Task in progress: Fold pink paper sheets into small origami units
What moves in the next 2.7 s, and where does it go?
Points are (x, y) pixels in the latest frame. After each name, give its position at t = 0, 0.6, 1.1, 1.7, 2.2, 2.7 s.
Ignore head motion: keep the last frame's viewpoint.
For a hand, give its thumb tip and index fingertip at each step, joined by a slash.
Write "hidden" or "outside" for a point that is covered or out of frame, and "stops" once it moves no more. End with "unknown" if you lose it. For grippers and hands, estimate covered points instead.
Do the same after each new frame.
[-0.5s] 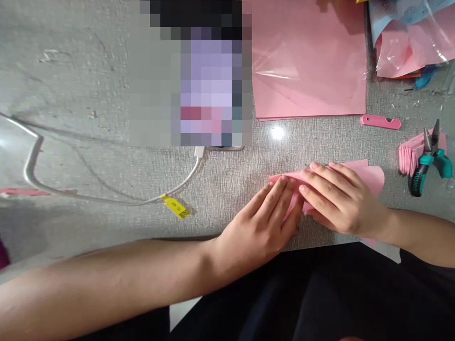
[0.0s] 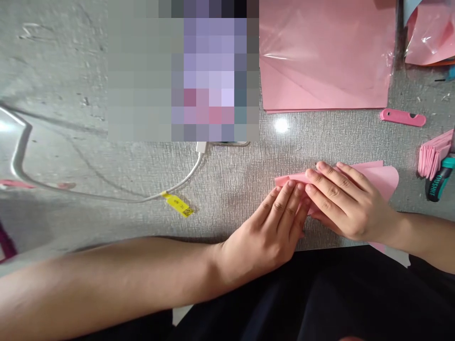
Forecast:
folded pink paper sheet: (345, 185) (343, 187) (344, 187) (363, 180) (365, 181) (327, 191)
left hand: (307, 228)/(308, 196) (311, 229)/(299, 186) (311, 229)/(301, 192) (304, 222)/(301, 197) (306, 224)/(307, 189) (304, 224)/(306, 192)
right hand: (309, 206)/(305, 185) (310, 211)/(303, 181) (312, 212)/(299, 183) (308, 210)/(304, 181) (305, 212)/(309, 180) (319, 205)/(334, 169)

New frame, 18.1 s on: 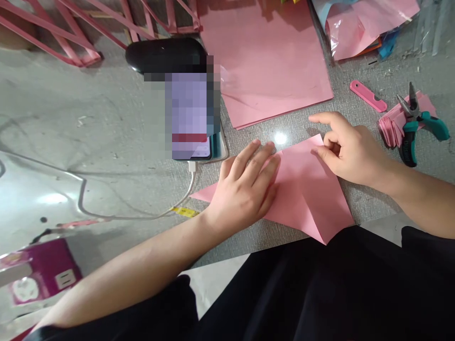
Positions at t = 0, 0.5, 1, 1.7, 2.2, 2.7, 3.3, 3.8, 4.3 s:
left hand: (271, 184)/(283, 157) (276, 188)/(291, 167) (285, 192)/(286, 172) (287, 199)/(296, 177) (284, 198)/(294, 173) (285, 198)/(289, 177) (284, 199)/(292, 177) (283, 197)/(291, 176) (287, 206)/(294, 189)
right hand: (314, 148)/(306, 123) (316, 146)/(314, 155) (314, 152)/(309, 155) (315, 165)/(314, 164) (318, 166)/(312, 166) (319, 163)/(313, 166) (320, 163)/(312, 166) (319, 164)/(313, 166) (357, 103)/(359, 100)

